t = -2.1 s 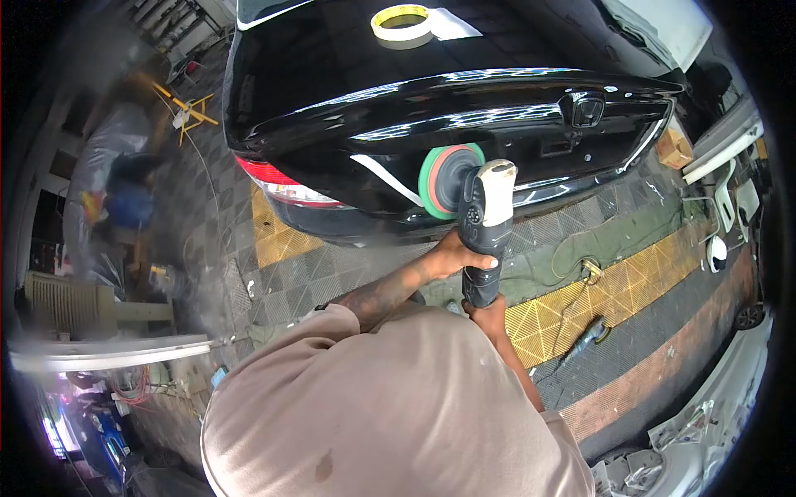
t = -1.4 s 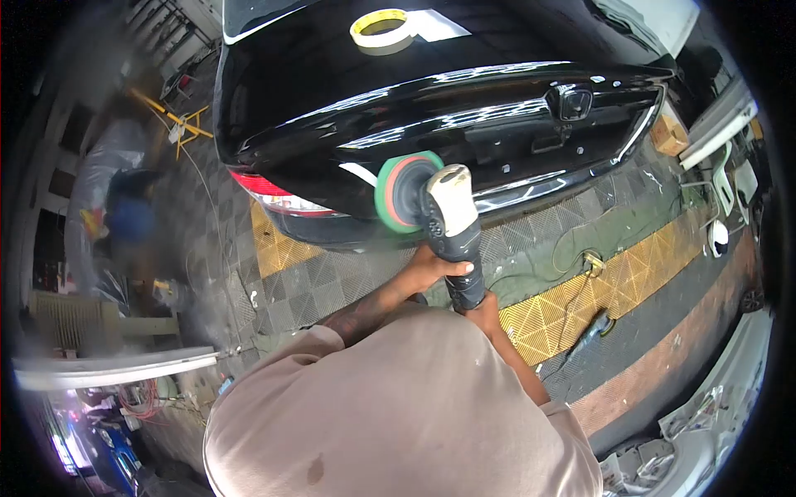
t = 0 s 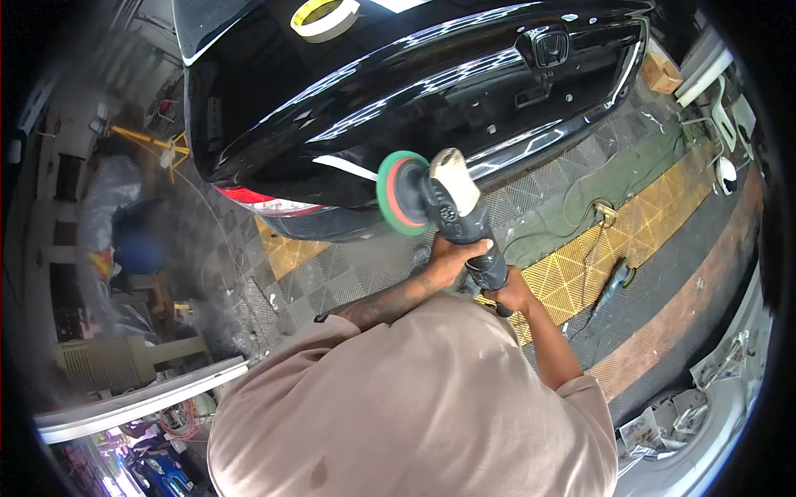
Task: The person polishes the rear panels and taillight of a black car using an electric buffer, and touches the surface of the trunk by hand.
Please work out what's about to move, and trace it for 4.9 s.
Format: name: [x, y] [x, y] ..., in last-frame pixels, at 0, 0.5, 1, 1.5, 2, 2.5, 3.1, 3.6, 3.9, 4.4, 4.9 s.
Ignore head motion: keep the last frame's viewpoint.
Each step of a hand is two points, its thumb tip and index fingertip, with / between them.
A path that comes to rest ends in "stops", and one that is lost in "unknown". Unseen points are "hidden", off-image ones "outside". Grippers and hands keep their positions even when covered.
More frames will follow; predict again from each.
electric buffer with green pad: [448, 204] [444, 193] [409, 207] [450, 179] [403, 201] [406, 196] [397, 200] [460, 191] [472, 202] [431, 206] [429, 204]
left hand: [490, 246]/[483, 226] [480, 242]/[477, 215] [453, 248]/[444, 218] [477, 235]/[478, 208] [449, 248]/[449, 222] [449, 244]/[449, 216] [443, 244]/[441, 218] [487, 242]/[485, 216] [501, 244]/[496, 226] [468, 247]/[460, 222] [467, 250]/[460, 218]
right hand: [483, 297]/[482, 281] [461, 285]/[464, 271] [454, 287]/[455, 272] [462, 275]/[466, 262] [457, 281]/[459, 267] [456, 282]/[459, 265] [454, 279]/[456, 267] [470, 284]/[473, 271] [491, 291]/[490, 277] [466, 287]/[465, 280] [459, 286]/[459, 271]

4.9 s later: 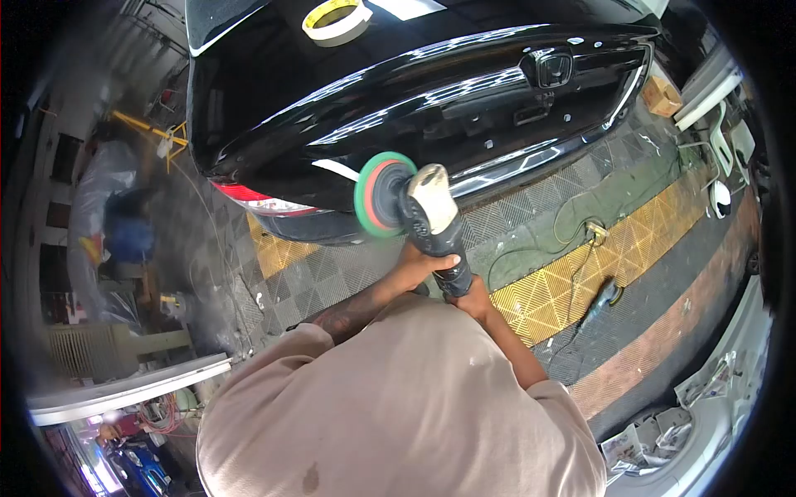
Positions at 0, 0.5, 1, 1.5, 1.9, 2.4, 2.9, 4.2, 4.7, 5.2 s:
electric buffer with green pad: [423, 214] [430, 206] [392, 207] [424, 203] [392, 208] [462, 185] [387, 209] [439, 213] [391, 220] [452, 224]
left hand: [457, 261]/[453, 230] [461, 256]/[456, 217] [436, 253]/[435, 225] [462, 253]/[458, 218] [434, 251]/[432, 226] [485, 244]/[486, 208] [430, 256]/[425, 223] [472, 260]/[466, 233] [438, 260]/[431, 236] [487, 264]/[481, 245]
right hand: [447, 297]/[447, 282] [451, 289]/[453, 277] [447, 285]/[449, 270] [463, 287]/[464, 276] [448, 286]/[449, 272] [466, 283]/[472, 274] [444, 289]/[446, 277] [465, 302]/[470, 286] [444, 300]/[446, 283] [483, 316]/[491, 299]

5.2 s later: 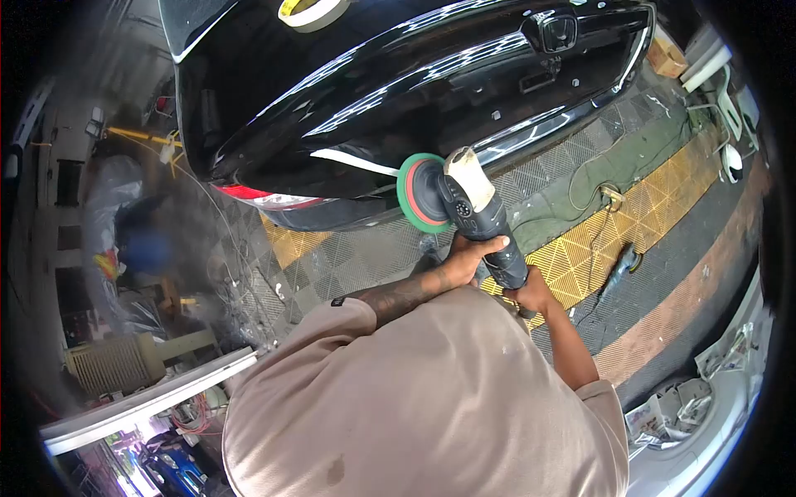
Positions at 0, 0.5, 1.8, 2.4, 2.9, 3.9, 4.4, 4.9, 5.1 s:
electric buffer with green pad: [465, 201] [437, 192] [454, 170] [411, 177] [399, 194] [371, 203] [395, 195] [387, 194] [392, 190]
left hand: [505, 242]/[497, 222] [478, 236]/[469, 209] [488, 227]/[488, 197] [466, 232]/[464, 197] [449, 242]/[452, 207] [434, 246]/[431, 205] [452, 246]/[452, 210] [446, 240]/[445, 202] [452, 238]/[450, 202]
right hand: [504, 295]/[511, 277] [480, 276]/[481, 260] [481, 271]/[484, 258] [472, 271]/[475, 256] [468, 274]/[466, 258] [459, 274]/[459, 260] [466, 281]/[468, 266] [468, 273]/[469, 259] [469, 273]/[469, 259]

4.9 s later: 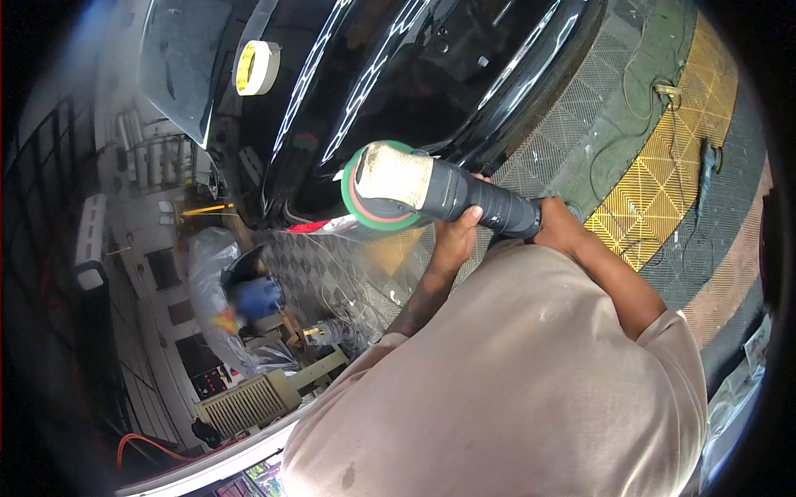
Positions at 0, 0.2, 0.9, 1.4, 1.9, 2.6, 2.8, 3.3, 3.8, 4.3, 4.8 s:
electric buffer with green pad: [413, 186] [417, 180] [407, 193] [451, 181] [440, 181] [434, 161] [417, 186] [435, 181] [433, 184] [445, 177] [476, 173]
left hand: [479, 211]/[468, 173] [484, 206]/[473, 170] [477, 212]/[472, 186] [513, 204]/[501, 183] [504, 200]/[491, 180] [502, 197]/[495, 159] [482, 205]/[473, 174] [502, 205]/[491, 178] [500, 209]/[487, 185] [505, 207]/[497, 181] [528, 198]/[512, 177]
right hand: [528, 234]/[526, 219] [528, 234]/[526, 218] [521, 239]/[516, 225] [546, 244]/[544, 226] [541, 245]/[538, 225] [531, 221]/[529, 205] [530, 231]/[526, 217] [540, 240]/[539, 219] [531, 240]/[530, 224] [529, 239]/[530, 222] [560, 237]/[561, 221]

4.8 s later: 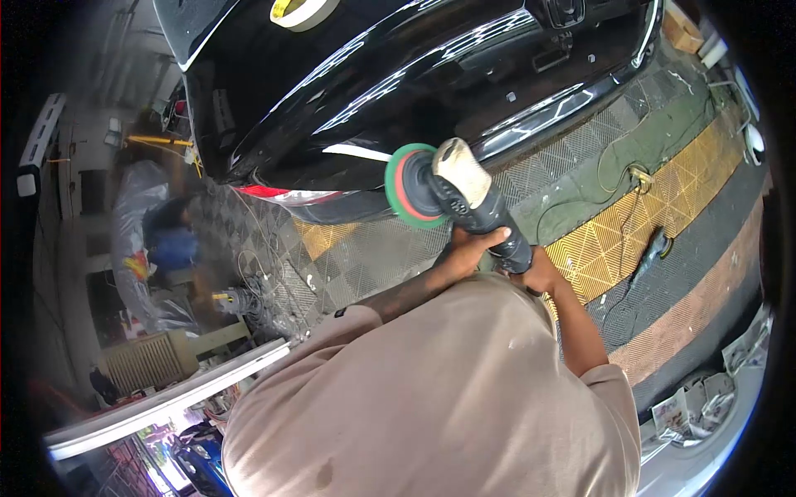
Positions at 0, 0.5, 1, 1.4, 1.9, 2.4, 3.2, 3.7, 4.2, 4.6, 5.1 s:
electric buffer with green pad: [456, 193] [465, 159] [451, 163] [411, 178] [455, 189] [413, 185] [457, 153] [413, 185] [398, 195] [448, 200] [427, 197]
left hand: [505, 233]/[494, 209] [496, 218]/[500, 188] [490, 224]/[495, 196] [468, 233]/[469, 202] [507, 234]/[500, 214] [471, 229]/[466, 202] [494, 213]/[497, 183] [468, 235]/[468, 203] [454, 241]/[453, 211] [488, 243]/[481, 212] [478, 235]/[469, 209]
right hand: [513, 273]/[516, 259] [479, 248]/[488, 238] [482, 259]/[489, 244] [478, 266]/[482, 251] [514, 283]/[520, 264] [485, 266]/[486, 252] [489, 248]/[492, 236] [475, 268]/[477, 253] [469, 271]/[474, 252] [484, 279]/[487, 265] [483, 274]/[484, 260]

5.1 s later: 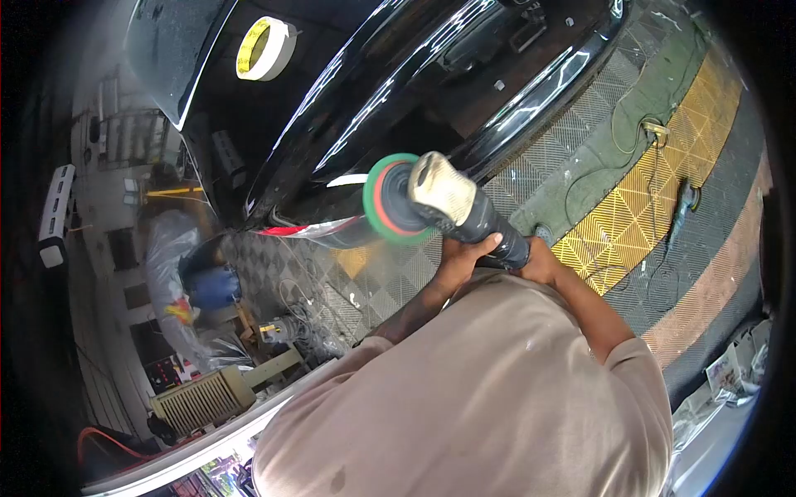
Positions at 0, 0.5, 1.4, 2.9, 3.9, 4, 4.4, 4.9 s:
electric buffer with green pad: [442, 205] [421, 197] [474, 190] [460, 190] [329, 306] [322, 309] [343, 306] [375, 305]
left hand: [496, 236]/[484, 210] [485, 235]/[478, 196] [527, 224]/[516, 204] [499, 243]/[488, 198] [368, 335]/[362, 293] [360, 336]/[359, 297] [380, 329]/[378, 314] [423, 343]/[422, 291]
right hand: [513, 269]/[512, 255] [513, 260]/[513, 244] [541, 272]/[536, 254] [512, 267]/[513, 253] [479, 251]/[474, 222] [508, 187]/[507, 162] outside [490, 288]/[496, 272]

